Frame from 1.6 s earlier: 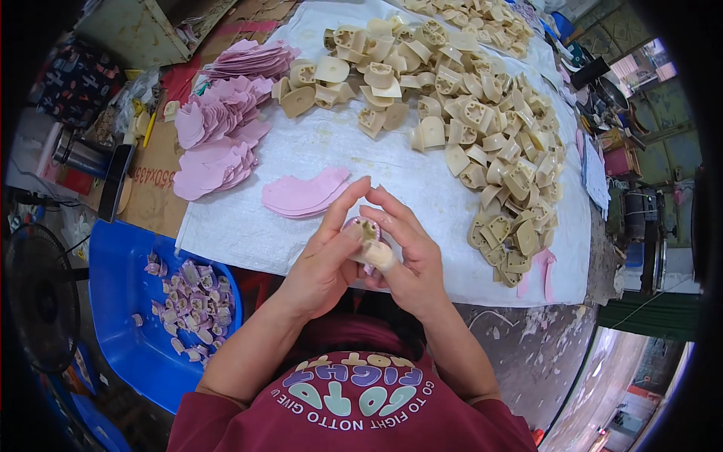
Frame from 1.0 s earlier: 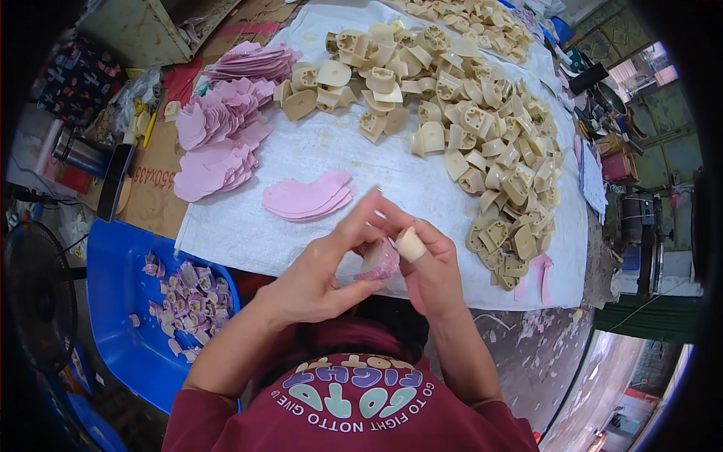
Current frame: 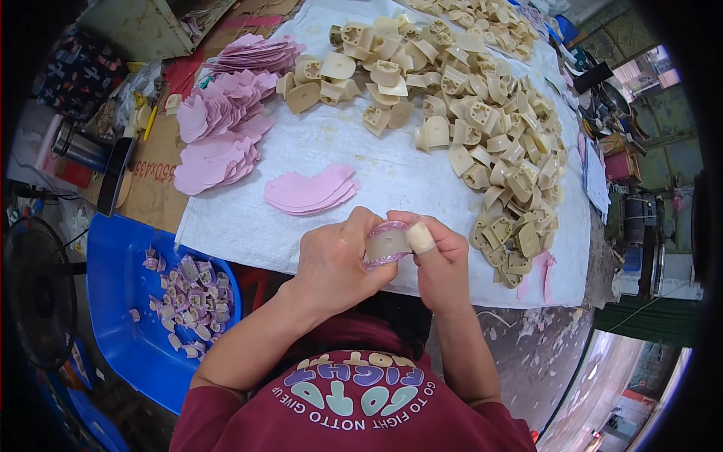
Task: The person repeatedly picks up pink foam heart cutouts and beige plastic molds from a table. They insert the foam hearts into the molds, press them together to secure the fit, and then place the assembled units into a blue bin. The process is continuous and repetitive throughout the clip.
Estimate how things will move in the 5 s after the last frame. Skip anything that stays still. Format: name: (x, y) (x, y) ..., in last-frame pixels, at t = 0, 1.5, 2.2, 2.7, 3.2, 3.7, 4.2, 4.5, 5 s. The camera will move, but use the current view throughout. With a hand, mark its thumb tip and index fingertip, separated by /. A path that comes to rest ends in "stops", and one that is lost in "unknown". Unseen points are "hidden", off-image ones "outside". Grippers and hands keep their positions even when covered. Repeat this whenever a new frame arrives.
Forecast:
beige plastic mold covered in pink glitter: (387, 243) (386, 242) (368, 237) (362, 233) (268, 258) hidden hidden hidden hidden
pink curved cutout: hidden hidden hidden hidden (312, 186) (296, 188) (330, 208) (325, 202) (383, 173)
beige plastic mold: (435, 131) (435, 131) (435, 131) (435, 131) (435, 131) (435, 131) (435, 131) (438, 157) (442, 200)
left hand: (390, 260)/(378, 230) (375, 261)/(373, 241) (369, 256)/(360, 246) (348, 236)/(345, 240) (261, 270)/(257, 264) (274, 245)/(264, 219) (327, 210)/(331, 195) (311, 190)/(331, 181) (367, 158)/(390, 153)
right hand: (412, 232)/(394, 217) (402, 252)/(395, 240) (388, 239)/(381, 239) (382, 246)/(379, 247) (329, 252)/(327, 247) (319, 193)/(319, 187) (353, 221)/(343, 209) (437, 153)/(419, 134) (430, 218)/(443, 186)

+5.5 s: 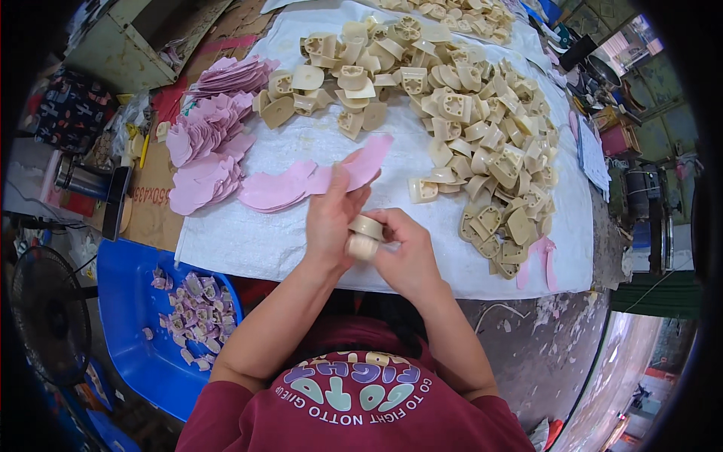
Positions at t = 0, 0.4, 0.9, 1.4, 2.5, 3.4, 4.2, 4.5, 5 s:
pink curved cutout: (352, 171) (343, 198) (330, 215) (328, 226) (347, 259) (353, 277) (380, 269) (377, 265) (372, 260)
beige plastic mold: (366, 229) (352, 260) (348, 251) (349, 258) (362, 258) (361, 252) (363, 285) (364, 258) (360, 252)
left hand: (335, 164)/(359, 153) (327, 189)/(347, 178) (313, 204)/(332, 191) (322, 223)/(356, 203) (345, 250)/(355, 248) (348, 244)/(351, 240) (348, 295)/(350, 289) (352, 274)/(360, 264) (352, 257)/(355, 249)
right hand: (359, 243)/(368, 209) (367, 270)/(359, 241) (361, 265)/(366, 232) (365, 268)/(370, 246) (383, 272)/(380, 254) (364, 264)/(364, 251) (404, 276)/(387, 255) (388, 270)/(378, 244) (371, 269)/(368, 247)

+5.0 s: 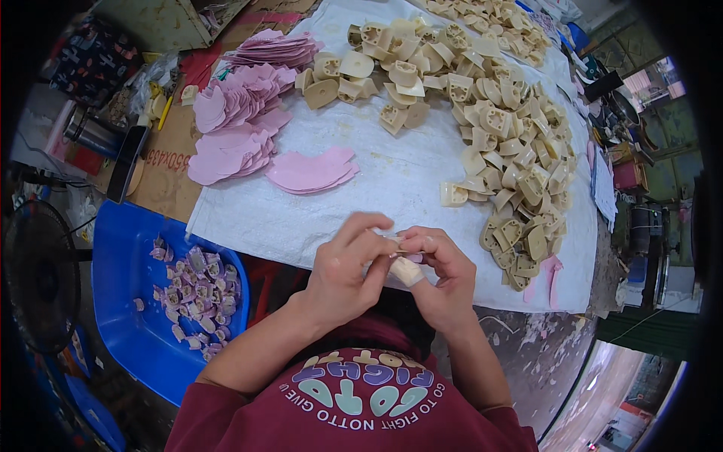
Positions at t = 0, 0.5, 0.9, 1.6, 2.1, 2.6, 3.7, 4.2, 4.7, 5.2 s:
pink curved cutout: (407, 257) (390, 261) (388, 256) (385, 248) (378, 243) (386, 249) (393, 268) (404, 227) (407, 223) (382, 259)
beige plastic mold: (396, 247) (392, 248) (391, 248) (379, 258) (373, 246) (396, 254) (397, 256) (403, 243) (399, 239) (376, 244)
left hand: (384, 251)/(391, 244) (391, 247)/(388, 240) (379, 254)/(383, 238) (367, 218)/(376, 187) (376, 224)/(377, 191) (390, 261)/(377, 188) (388, 271)/(386, 239) (403, 257)/(389, 228) (404, 251)/(387, 221) (367, 215)/(394, 226)
right hand: (401, 265)/(401, 244) (408, 253)/(411, 242) (402, 254)/(403, 245) (397, 250)/(375, 218) (368, 271)/(371, 224) (400, 282)/(390, 231) (420, 243)/(403, 234) (427, 230)/(410, 218) (414, 246)/(405, 215) (396, 265)/(395, 241)

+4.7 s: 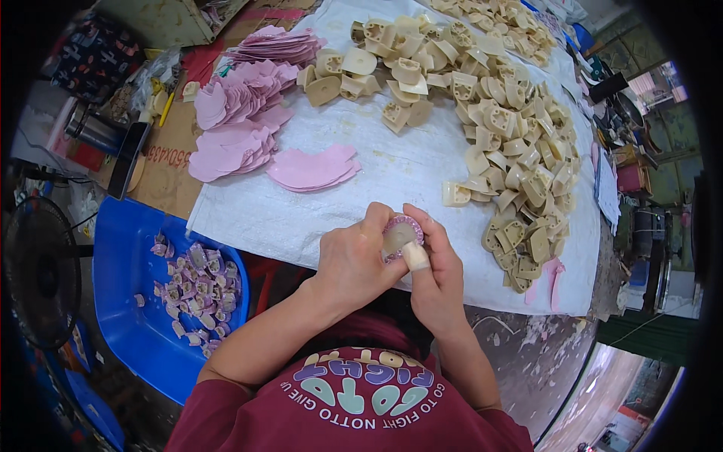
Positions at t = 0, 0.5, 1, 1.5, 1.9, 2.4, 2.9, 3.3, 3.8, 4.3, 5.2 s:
pink curved cutout: (407, 221) (381, 257) (382, 266) (374, 261) (373, 231) hidden hidden hidden hidden hidden hidden
beige plastic mold: (399, 237) (375, 242) (378, 250) (370, 246) hidden hidden hidden hidden hidden hidden hidden
pink curved cutout: hidden hidden hidden (307, 165) (307, 165) (307, 165) (311, 182) (379, 176) (347, 210) (371, 158) (421, 139)
beige plastic mold: (455, 194) (455, 194) (455, 194) (455, 194) (455, 194) (455, 194) (455, 194) (455, 194) (446, 197) (435, 201) (421, 190)
beige plastic mold: hidden hidden hidden hidden hidden hidden hidden hidden hidden (450, 176) (470, 193)
left hand: (403, 250)/(387, 219) (366, 213)/(393, 224) (369, 223)/(388, 238) (361, 212)/(378, 235) (359, 208)/(381, 229) (184, 258)/(164, 251) (314, 206)/(301, 147) (299, 204)/(297, 156) (342, 204)/(354, 199) (357, 154)/(377, 151) (413, 135)/(425, 162)
right hand: (414, 245)/(405, 213) (395, 264)/(394, 239) (393, 264)/(392, 242) (390, 258)/(385, 241) (378, 245)/(380, 226) (318, 187)/(319, 175) (326, 198)/(324, 190) (393, 203)/(393, 195) (453, 211)/(447, 183) (459, 185)/(456, 157) (475, 196)/(467, 180)

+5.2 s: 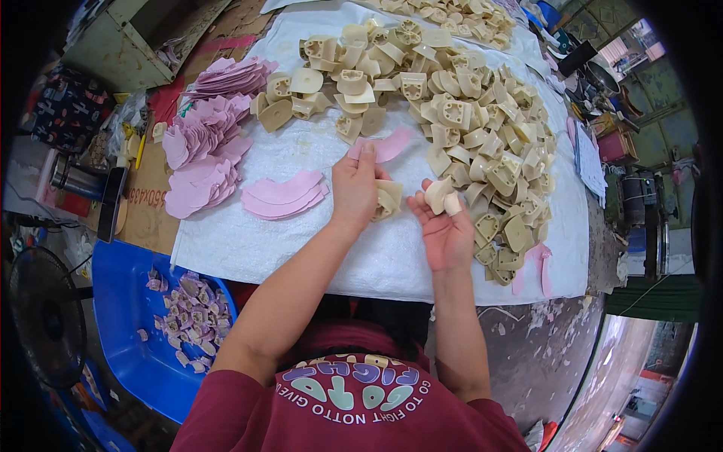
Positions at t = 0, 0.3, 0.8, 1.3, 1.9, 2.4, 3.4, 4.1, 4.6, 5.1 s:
pink curved cutout: (382, 148) (370, 147) (361, 158) (325, 156) (332, 213) (335, 236) hidden (351, 266) (357, 268) (380, 260)
beige plastic mold: (385, 199) (378, 197) (358, 220) (326, 219) (368, 267) (362, 268) (367, 257) (363, 260) (373, 253) (352, 259)
beige plastic mold: hidden hidden (363, 230) (410, 186) (401, 180) stops
left hand: (371, 145)/(388, 170) (358, 148)/(385, 168) (338, 159)/(366, 193) (295, 159)/(335, 193) (302, 203)/(321, 190) (324, 231)/(357, 216) (358, 265)/(364, 249) (364, 243)/(366, 243) (357, 246)/(362, 244) (338, 269)/(335, 254)
right hand: (443, 197)/(433, 182) (426, 202)/(446, 167) (358, 247)/(369, 208) (408, 219)/(423, 179) (366, 279)/(372, 248) (370, 276)/(381, 256) (380, 273)/(379, 257) (367, 271)/(373, 256) (365, 263)/(372, 252) (379, 291)/(413, 228)

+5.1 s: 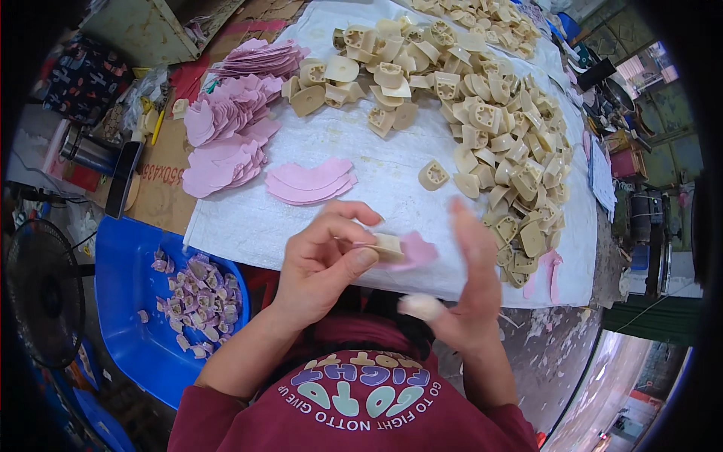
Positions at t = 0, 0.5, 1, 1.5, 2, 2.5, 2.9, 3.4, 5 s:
pink curved cutout: (412, 251) (415, 260) (394, 234) (395, 283) (379, 239) (378, 251) (378, 246) (379, 240) (388, 279)
beige plastic mold: (387, 247) (403, 271) (399, 241) (400, 262) (389, 242) (375, 236) (381, 254) (371, 244) (392, 270)
left hand: (370, 258)/(370, 242) (383, 285)/(398, 278) (386, 257)/(397, 247) (402, 252)/(396, 244) (380, 246)/(383, 233) (359, 215)/(380, 188) (365, 217)/(357, 173) (364, 215)/(373, 181) (361, 278)/(396, 238)
right hand: (409, 281)/(449, 221) (440, 263)/(420, 251) (419, 263)/(417, 239) (421, 259)/(417, 246) (402, 247)/(402, 237) (421, 238)/(422, 195) (390, 231)/(366, 211) (368, 265)/(369, 213) (410, 256)/(399, 244)

